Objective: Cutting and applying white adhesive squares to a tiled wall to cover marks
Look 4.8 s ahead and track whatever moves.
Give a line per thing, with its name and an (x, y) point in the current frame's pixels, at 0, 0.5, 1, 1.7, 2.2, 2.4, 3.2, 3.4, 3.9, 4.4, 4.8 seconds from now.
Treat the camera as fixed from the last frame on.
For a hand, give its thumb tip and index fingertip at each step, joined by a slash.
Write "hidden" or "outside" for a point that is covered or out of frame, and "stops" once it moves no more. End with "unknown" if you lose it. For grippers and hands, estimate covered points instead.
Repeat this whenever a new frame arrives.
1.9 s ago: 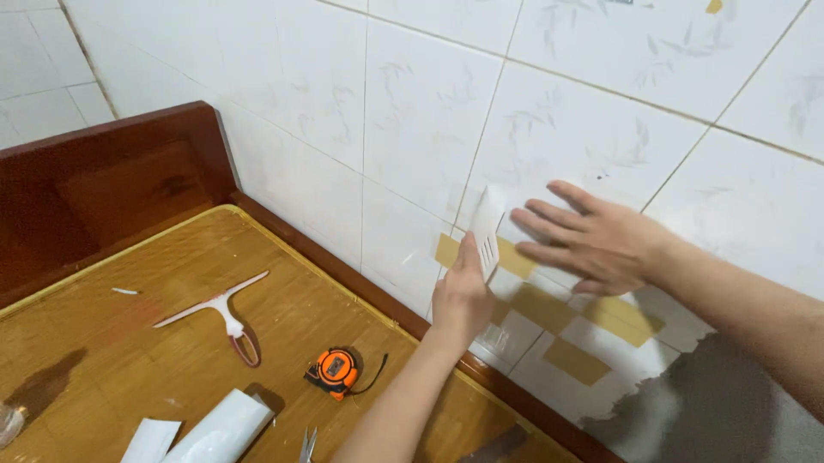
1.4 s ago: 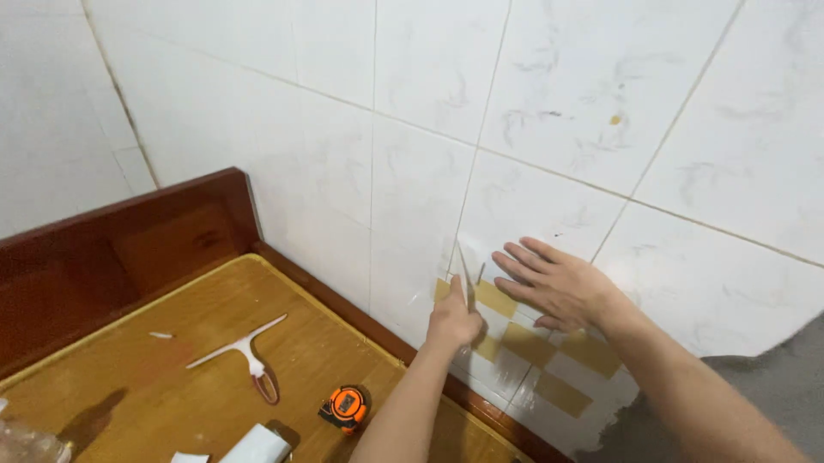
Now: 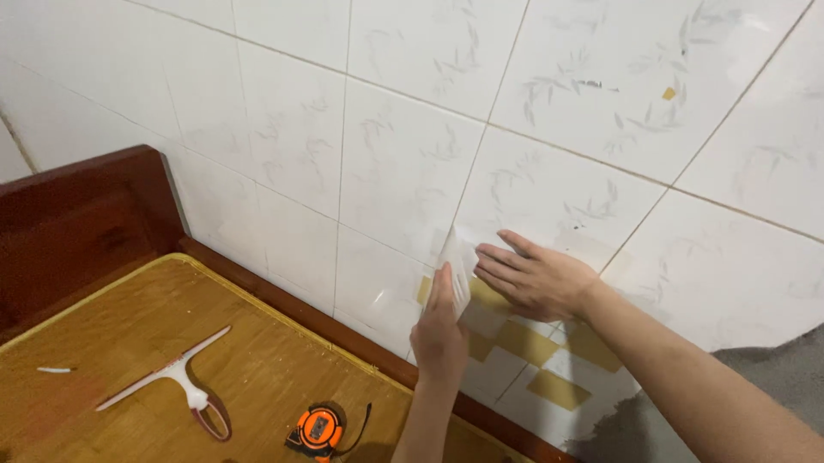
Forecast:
white slotted plastic scraper: (453, 270) (457, 272) (460, 275) (469, 281) (457, 270) (461, 271) (452, 267) (444, 265) (432, 262) (425, 270) (418, 275)
left hand: (448, 326)/(446, 267) (463, 324)/(455, 266) (461, 326)/(452, 268) (457, 310)/(456, 275) (461, 322)/(450, 264) (467, 302)/(453, 268) (440, 313)/(443, 255) (436, 307)/(439, 251) (414, 289)/(441, 250) (422, 284)/(440, 262) (418, 289)/(430, 266)

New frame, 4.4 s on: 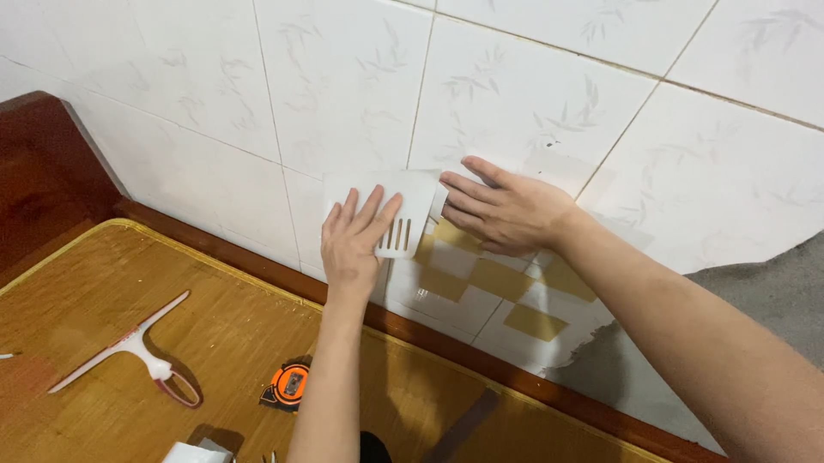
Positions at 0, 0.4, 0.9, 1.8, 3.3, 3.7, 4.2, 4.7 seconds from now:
white slotted plastic scraper: (382, 210) (375, 216) (385, 209) (409, 222) (437, 209) stops
white adhesive square: (442, 192) (436, 193) (437, 189) (445, 184) (455, 184) stops
left hand: (381, 226)/(398, 199) (377, 232)/(387, 204) (383, 217)/(389, 208) (406, 222)/(413, 182) (437, 251)/(431, 200) (442, 250)/(437, 200) (442, 246)/(435, 198) (440, 244)/(436, 201)

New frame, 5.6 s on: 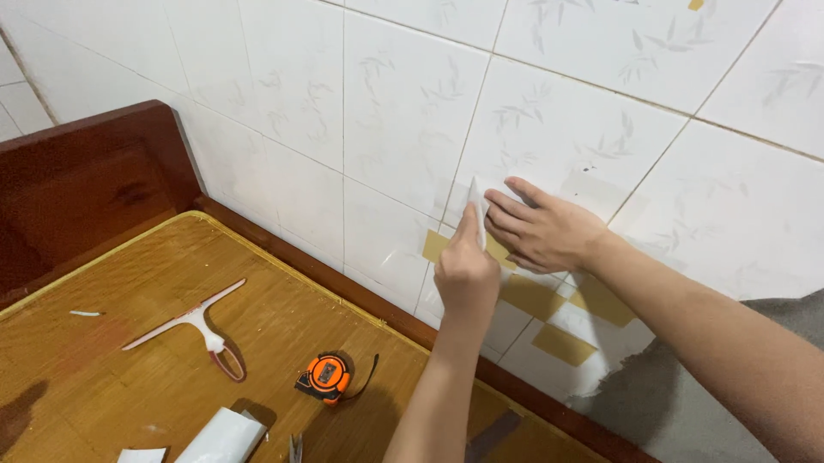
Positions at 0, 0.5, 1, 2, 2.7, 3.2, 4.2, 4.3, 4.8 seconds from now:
white slotted plastic scraper: (475, 215) (484, 219) (481, 220) (461, 218) (457, 215) (471, 216) (462, 214) (465, 216) (477, 223)

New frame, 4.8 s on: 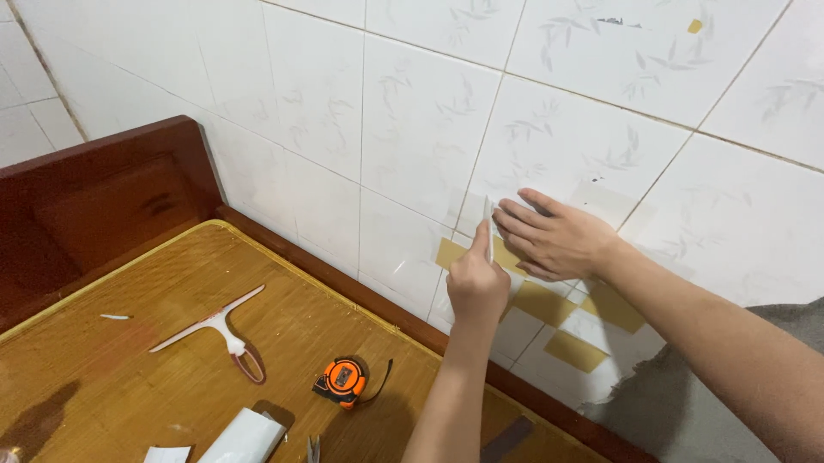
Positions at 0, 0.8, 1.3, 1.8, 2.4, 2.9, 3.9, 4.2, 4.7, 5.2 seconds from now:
white slotted plastic scraper: (488, 231) (495, 236) (497, 234) (495, 234) (491, 236) (494, 240) (495, 232) (526, 255) (530, 267) (534, 264)
white adhesive square: (500, 213) (507, 214) (510, 213) (511, 216) (509, 220) (530, 221) stops
curled white backing paper: hidden hidden hidden hidden hidden (526, 244) (688, 221) (606, 327) (589, 322) (587, 316)
left hand: (492, 265)/(489, 223) (486, 267)/(487, 232) (494, 263)/(493, 227) (501, 257)/(493, 225) (497, 267)/(489, 226) (504, 259)/(491, 228) (508, 274)/(498, 226) (547, 279)/(545, 237) (537, 308)/(541, 257) (560, 305)/(548, 248)
right hand: (519, 262)/(502, 227) (518, 259)/(508, 230) (518, 259)/(508, 231) (516, 258)/(517, 234) (520, 255)/(518, 235) (529, 253)/(539, 252) (702, 228)/(728, 240) (575, 254)/(570, 273) (558, 256)/(561, 278) (564, 249)/(568, 283)

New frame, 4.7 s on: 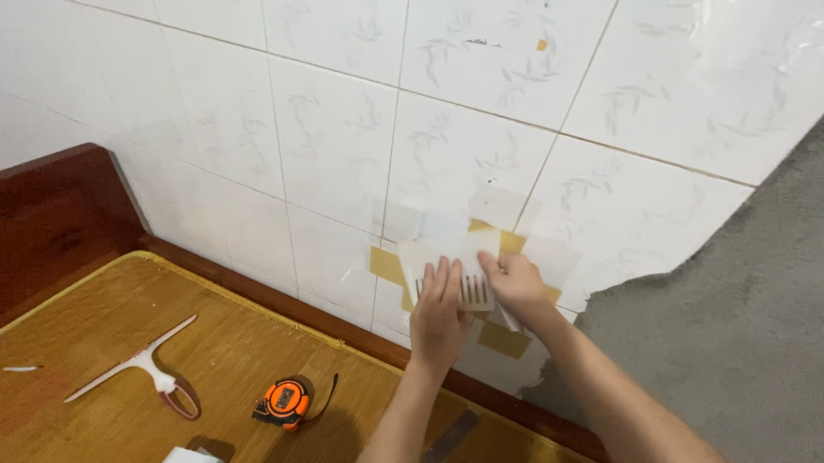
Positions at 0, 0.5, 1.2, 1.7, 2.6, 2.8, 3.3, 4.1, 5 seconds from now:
white slotted plastic scraper: (448, 268) (452, 265) (431, 237) (416, 250) (425, 289) (403, 275) (413, 276) (457, 404) outside
curled white backing paper: (507, 313) (497, 303) hidden hidden hidden hidden hidden (488, 407) outside
left hand: (459, 305)/(455, 257) (479, 300)/(461, 248) (441, 271)/(423, 230) (425, 276)/(410, 235) (440, 301)/(438, 272) (400, 291)/(410, 254) (419, 313)/(417, 274) (461, 416)/(473, 400) outside
right hand: (474, 255)/(481, 275) (476, 248)/(484, 278) (475, 263)/(465, 254) (481, 282)/(460, 273) (479, 302)/(472, 311) (491, 305)/(481, 312) (439, 297)/(415, 284) (496, 397)/(481, 394) outside/(396, 460)

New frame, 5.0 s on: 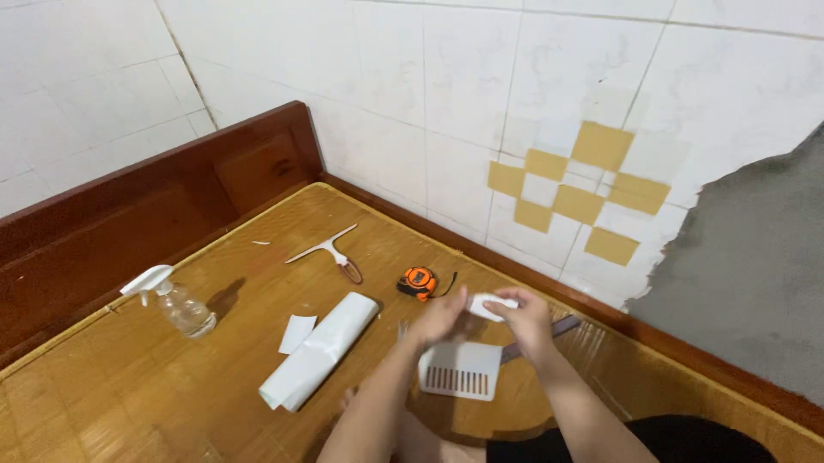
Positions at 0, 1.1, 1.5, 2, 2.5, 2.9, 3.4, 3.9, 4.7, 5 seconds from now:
curled white backing paper: (491, 306) hidden hidden hidden (396, 267) (324, 314) (247, 363) stops
white rectangular adhesive piece: (297, 333) (313, 287) (389, 275) (423, 277) (415, 283) (419, 281) (436, 250) (460, 279) (462, 263) (468, 263)
left hand: (477, 297)/(478, 319) (303, 309)/(304, 293) (389, 289)/(403, 280) (434, 284)/(435, 283) (413, 284)/(414, 289) (277, 313)/(280, 318) (414, 255)/(420, 279) (435, 299)/(439, 293) (394, 359)/(395, 353) (404, 349)/(398, 325)
right hand: (483, 304)/(495, 291) (418, 329)/(422, 316) (413, 296)/(408, 289) (430, 303)/(427, 299) (426, 311)/(424, 296) (431, 309)/(425, 295) (454, 284)/(454, 278) (455, 303)/(458, 279) (463, 285)/(473, 272) (468, 283)/(480, 272)

